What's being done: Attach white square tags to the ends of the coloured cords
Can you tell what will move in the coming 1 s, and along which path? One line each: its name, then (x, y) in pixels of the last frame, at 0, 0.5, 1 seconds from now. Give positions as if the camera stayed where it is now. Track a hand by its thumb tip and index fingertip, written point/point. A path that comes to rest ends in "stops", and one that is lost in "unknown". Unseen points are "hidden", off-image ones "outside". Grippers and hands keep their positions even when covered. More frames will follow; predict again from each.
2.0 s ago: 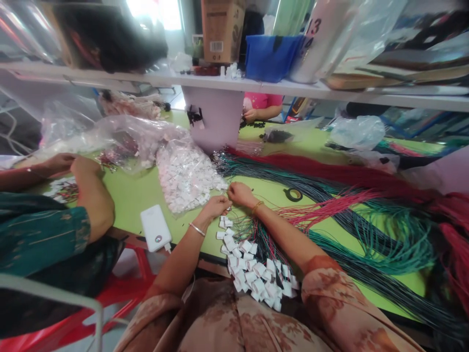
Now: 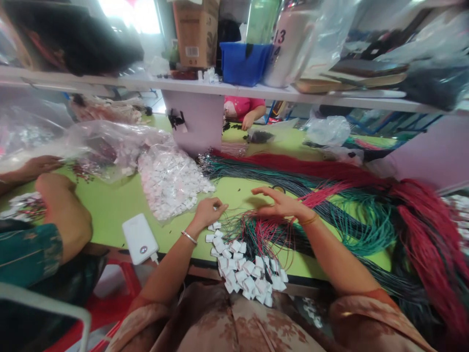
left hand: (228, 207)/(223, 210) (272, 233)/(262, 219) (257, 231)/(255, 223)
right hand: (259, 214)/(251, 195) (264, 232)/(263, 206) (266, 234)/(263, 206)

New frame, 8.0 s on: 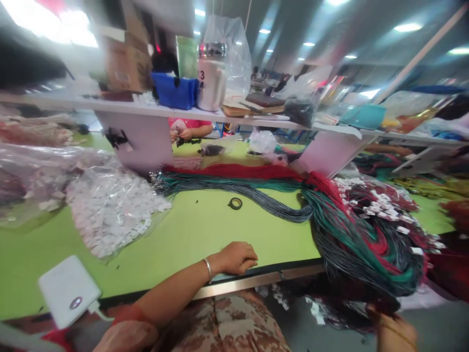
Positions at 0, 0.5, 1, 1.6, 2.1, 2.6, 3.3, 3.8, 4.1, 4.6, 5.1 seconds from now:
bunch of dark grey cords: hidden hidden hidden (278, 208) (285, 212) (283, 211) (283, 213) (282, 212) (283, 212) (263, 200) (239, 188)
left hand: (256, 264)/(254, 267) (256, 261)/(255, 262) (255, 262)/(254, 262) (252, 265)/(253, 263) (252, 263)/(252, 262) (251, 262)/(252, 262) (252, 263)/(252, 263) (252, 262)/(252, 263) (252, 262)/(252, 263) (253, 265)/(252, 263) (240, 234)/(242, 232)

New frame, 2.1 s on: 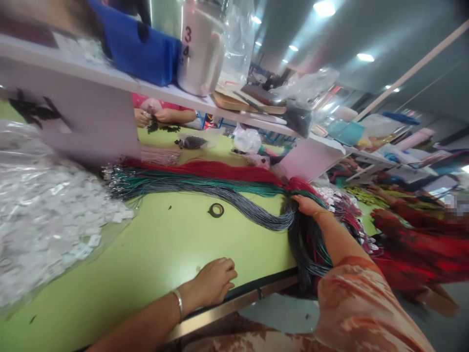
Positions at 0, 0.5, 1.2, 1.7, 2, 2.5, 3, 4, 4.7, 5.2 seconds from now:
bunch of dark grey cords: (264, 217) (262, 216) (261, 218) (261, 218) (262, 218) (246, 209) (222, 195) (208, 235) (209, 233) (193, 248)
left hand: (231, 286)/(231, 285) (231, 285)/(232, 284) (232, 286)/(231, 286) (232, 286)/(231, 285) (232, 286)/(232, 286) (232, 288)/(232, 285) (221, 253)/(223, 249) (169, 194)/(169, 182) (185, 208)/(186, 188) (92, 158)/(102, 194)
right hand: (301, 206)/(290, 198) (294, 203)/(289, 198) (294, 204)/(289, 203) (296, 206)/(290, 205) (298, 210)/(293, 211) (244, 221)/(253, 223) (170, 198)/(177, 196) (150, 182)/(159, 196) (195, 183)/(197, 194) (204, 254)/(204, 254)

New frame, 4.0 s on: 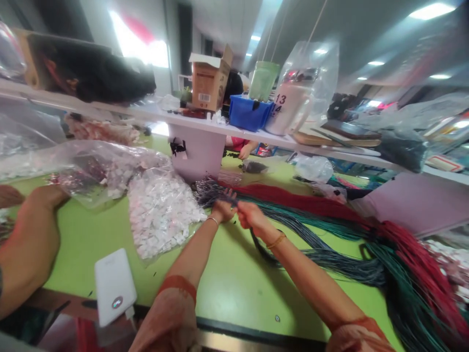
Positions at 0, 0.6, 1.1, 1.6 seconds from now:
bunch of dark grey cords: (270, 259) (281, 256) (261, 269) (307, 307)
left hand: (235, 208)/(235, 198) (253, 225)/(253, 206) (220, 176)/(218, 199) (260, 253)/(259, 278)
right hand: (236, 196)/(238, 209) (277, 203)/(274, 213) (267, 278)/(267, 278) (383, 319)/(372, 316)

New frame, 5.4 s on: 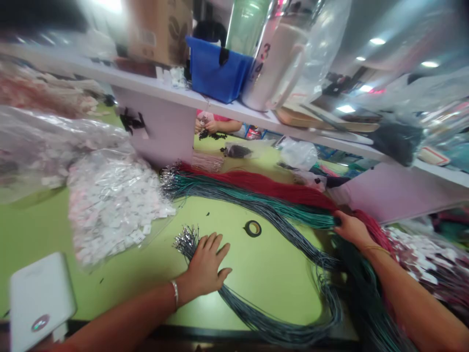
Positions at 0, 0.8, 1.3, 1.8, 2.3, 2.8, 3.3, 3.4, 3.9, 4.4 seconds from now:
bunch of dark grey cords: (267, 328) (214, 313) (214, 313) (214, 313) (214, 313) (214, 313) (214, 313) (214, 313) (252, 351) (242, 335)
bunch of green cords: hidden (247, 211) (232, 234) (224, 208) (222, 218) (224, 218) (249, 200) (266, 225) (271, 236) (274, 294)
left hand: (230, 270)/(229, 246) (240, 233)/(241, 234) (215, 204)/(214, 201) (207, 198)/(209, 186) (209, 192)/(210, 179) (214, 194)/(214, 183) (211, 184)/(209, 174) (215, 186)/(211, 176) (238, 315)/(237, 280) (221, 279)/(230, 255)

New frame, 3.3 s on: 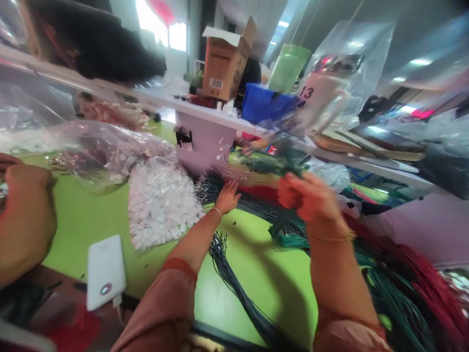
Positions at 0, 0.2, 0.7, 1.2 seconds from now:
bunch of dark grey cords: (249, 308) (249, 308) outside outside
bunch of green cords: (282, 215) (301, 244) (305, 260) (305, 315)
left hand: (239, 197)/(238, 187) (243, 198)/(240, 188) (265, 332)/(263, 296) (249, 290)/(257, 267)
right hand: (275, 180)/(281, 194) (301, 196)/(309, 210) (302, 232)/(304, 234) (246, 284)/(241, 275)

